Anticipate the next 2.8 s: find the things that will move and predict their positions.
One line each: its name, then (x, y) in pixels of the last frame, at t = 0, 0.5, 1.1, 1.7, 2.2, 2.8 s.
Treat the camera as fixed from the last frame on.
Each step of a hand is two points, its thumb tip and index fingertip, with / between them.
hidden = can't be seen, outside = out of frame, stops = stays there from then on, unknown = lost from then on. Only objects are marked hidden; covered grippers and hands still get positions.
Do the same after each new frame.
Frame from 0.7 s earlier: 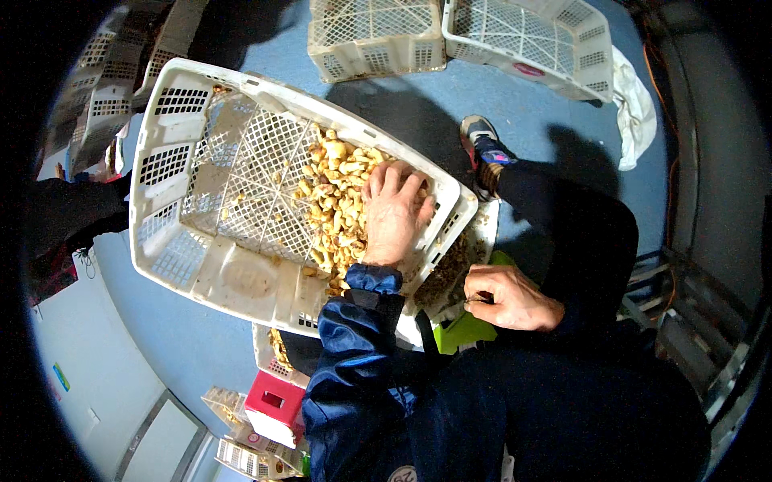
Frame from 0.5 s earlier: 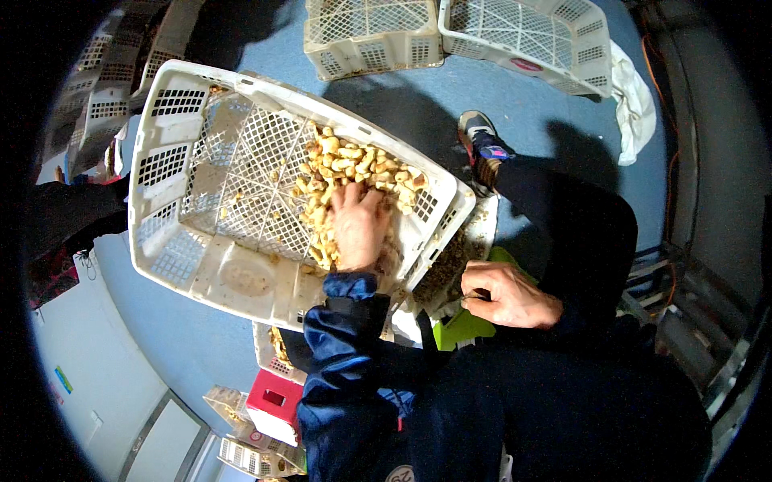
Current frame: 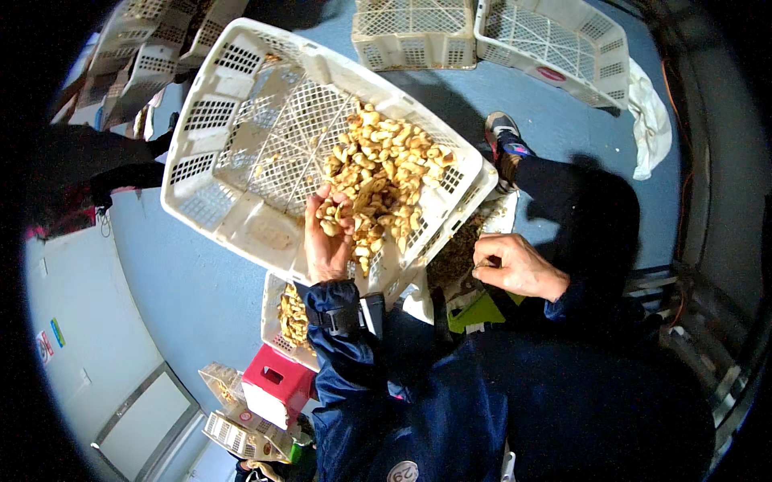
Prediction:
handful of pale yellow mushrooms: (333, 216) (352, 246) (427, 369) (427, 371) (430, 367) (432, 375)
small trimming knife: (481, 264) (473, 278) hidden hidden hidden hidden
left hand: (307, 198)/(327, 187) (322, 233)/(337, 209) (406, 353)/(430, 338) (430, 367)/(428, 347) (439, 366)/(433, 351) (427, 368)/(434, 352)
right hand: (479, 272)/(486, 266) (475, 283)/(482, 281) (443, 362)/(438, 356) (451, 363)/(463, 366) (454, 355)/(458, 358) (452, 374)/(466, 373)

